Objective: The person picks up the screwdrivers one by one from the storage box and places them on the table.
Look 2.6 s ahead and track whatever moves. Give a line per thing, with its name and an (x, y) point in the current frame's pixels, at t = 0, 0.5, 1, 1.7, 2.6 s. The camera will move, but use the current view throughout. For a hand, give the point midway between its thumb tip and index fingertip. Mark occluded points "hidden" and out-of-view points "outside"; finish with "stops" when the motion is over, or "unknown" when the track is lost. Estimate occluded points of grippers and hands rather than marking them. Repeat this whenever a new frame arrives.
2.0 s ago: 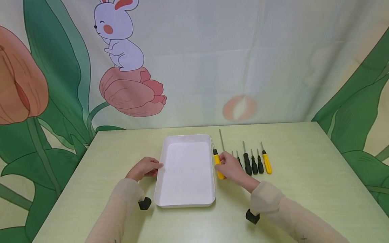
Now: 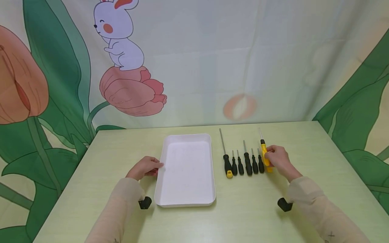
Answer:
yellow-handled screwdriver with black collar: (264, 151) (271, 153) (274, 156) stops
right hand: (254, 149) (261, 151) (264, 155) (263, 158) (262, 159)

